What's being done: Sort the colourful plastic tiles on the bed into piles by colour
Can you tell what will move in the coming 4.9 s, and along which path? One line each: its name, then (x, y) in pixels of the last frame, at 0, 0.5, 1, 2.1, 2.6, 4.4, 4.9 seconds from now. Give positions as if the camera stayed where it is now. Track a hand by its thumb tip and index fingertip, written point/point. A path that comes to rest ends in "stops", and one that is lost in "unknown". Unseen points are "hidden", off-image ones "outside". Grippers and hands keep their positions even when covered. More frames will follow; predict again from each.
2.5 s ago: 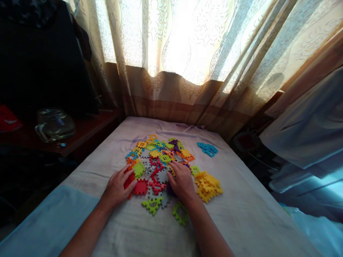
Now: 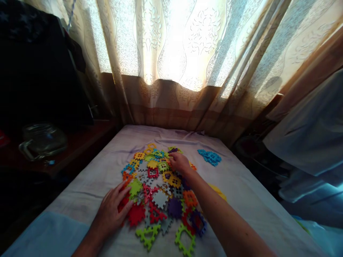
blue plastic tile: (150, 158) (150, 158) (149, 165) (210, 156) (209, 157) hidden hidden
blue plastic tile: (159, 154) (159, 154) (159, 154) (159, 154) (159, 154) hidden (208, 155)
solid yellow square tile: (153, 164) (148, 178) (152, 181) stops
right hand: (170, 158)/(168, 156) (151, 177)/(149, 180) (152, 168)/(152, 167) (209, 155)/(205, 153) (165, 158)/(163, 153) unknown

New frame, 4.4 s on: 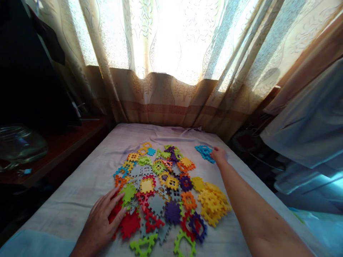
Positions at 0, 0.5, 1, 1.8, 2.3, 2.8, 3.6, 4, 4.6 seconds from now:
blue plastic tile: (152, 152) (152, 152) (151, 152) (205, 151) (201, 152) (201, 152) (201, 152) hidden hidden
blue plastic tile: (123, 171) (123, 171) (123, 171) (123, 171) (123, 171) (123, 171) (177, 155) (188, 154) (204, 153)

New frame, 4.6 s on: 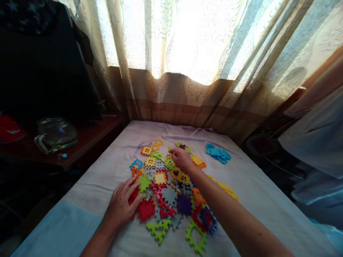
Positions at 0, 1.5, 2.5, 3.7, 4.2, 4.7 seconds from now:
blue plastic frame tile: (137, 166) (131, 167) (219, 153) stops
pile of yellow tiles: (225, 191) (225, 191) (225, 191) (224, 197) (237, 199) (246, 196)
left hand: (139, 194)/(140, 184) (139, 194)/(140, 185) (136, 193)/(137, 182) (172, 251)/(178, 219) (170, 245)/(177, 216) (180, 246)/(188, 219)
right hand: (172, 153)/(168, 153) (136, 165)/(136, 164) (224, 154)/(223, 154) (206, 199)/(206, 184) (222, 193)/(220, 186) (218, 190)/(215, 182)

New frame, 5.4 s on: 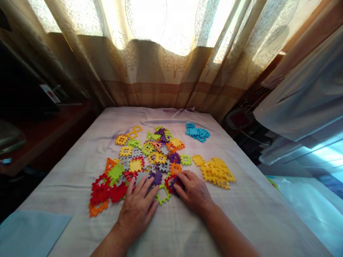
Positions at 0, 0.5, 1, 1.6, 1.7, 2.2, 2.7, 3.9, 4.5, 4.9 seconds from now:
yellow window tile: (160, 158) (160, 158) (183, 147) (206, 157) (206, 158) (203, 160) (203, 160) hidden hidden hidden
yellow cut-out tile: (154, 158) (154, 158) (154, 158) (154, 158) (154, 158) (154, 158) (151, 159) (206, 150) hidden hidden
left hand: (155, 200)/(160, 187) (133, 194)/(134, 181) (127, 189)/(128, 176) (127, 188)/(129, 176) (127, 188)/(129, 176) (127, 188)/(130, 176) (128, 187)/(131, 176) (129, 187)/(131, 176) (130, 188)/(132, 177) (134, 191)/(135, 178)
right hand: (175, 183)/(175, 175) (167, 163)/(165, 159) (181, 150)/(178, 149) (204, 153)/(202, 149) (191, 158)/(187, 152) (173, 165)/(171, 161) (145, 171)/(146, 171) (212, 151)/(209, 149) (183, 153)/(177, 151) (153, 171)/(156, 173)

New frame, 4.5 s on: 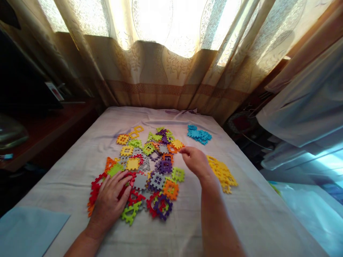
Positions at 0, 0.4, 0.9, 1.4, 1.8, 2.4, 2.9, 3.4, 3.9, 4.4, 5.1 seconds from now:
yellow plastic tile: hidden (152, 178) (154, 180) (153, 164) (203, 151) hidden hidden hidden hidden hidden hidden
solid yellow square tile: (133, 163) (133, 163) (133, 163) (133, 163) (133, 163) (133, 163) (131, 164) (174, 148) (205, 159) stops
right hand: (185, 154)/(178, 153) (153, 172)/(156, 175) (155, 183)/(154, 177) (159, 163)/(158, 164) (206, 153)/(205, 151) (176, 152)/(172, 150) (134, 172)/(132, 169) (181, 147)/(178, 144) (211, 155)/(207, 156) (177, 147)/(177, 143) (180, 149)/(181, 141)

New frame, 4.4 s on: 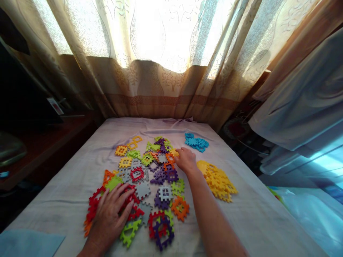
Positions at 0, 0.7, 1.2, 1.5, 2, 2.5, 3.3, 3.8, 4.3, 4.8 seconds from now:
solid yellow square tile: (174, 153) (179, 155) (214, 169) (202, 168) stops
yellow plastic tile: hidden hidden hidden hidden hidden hidden (114, 173) (113, 166) (155, 174) (210, 164)
left hand: (129, 203)/(133, 191) (130, 203)/(133, 191) (130, 203)/(133, 191) (130, 202)/(134, 191) (129, 201)/(132, 190) (114, 173)/(117, 169) (109, 177)/(113, 173) (106, 166)/(109, 165) (150, 177)/(149, 173) (142, 185)/(144, 177)
right hand: (176, 157)/(175, 152) (178, 158)/(179, 150) (218, 172)/(217, 167) (212, 167)/(209, 161) (175, 170)/(172, 169) (177, 168)/(174, 168) (176, 169)/(174, 168) (177, 169)/(174, 168) (158, 176)/(155, 170) (214, 164)/(209, 161)

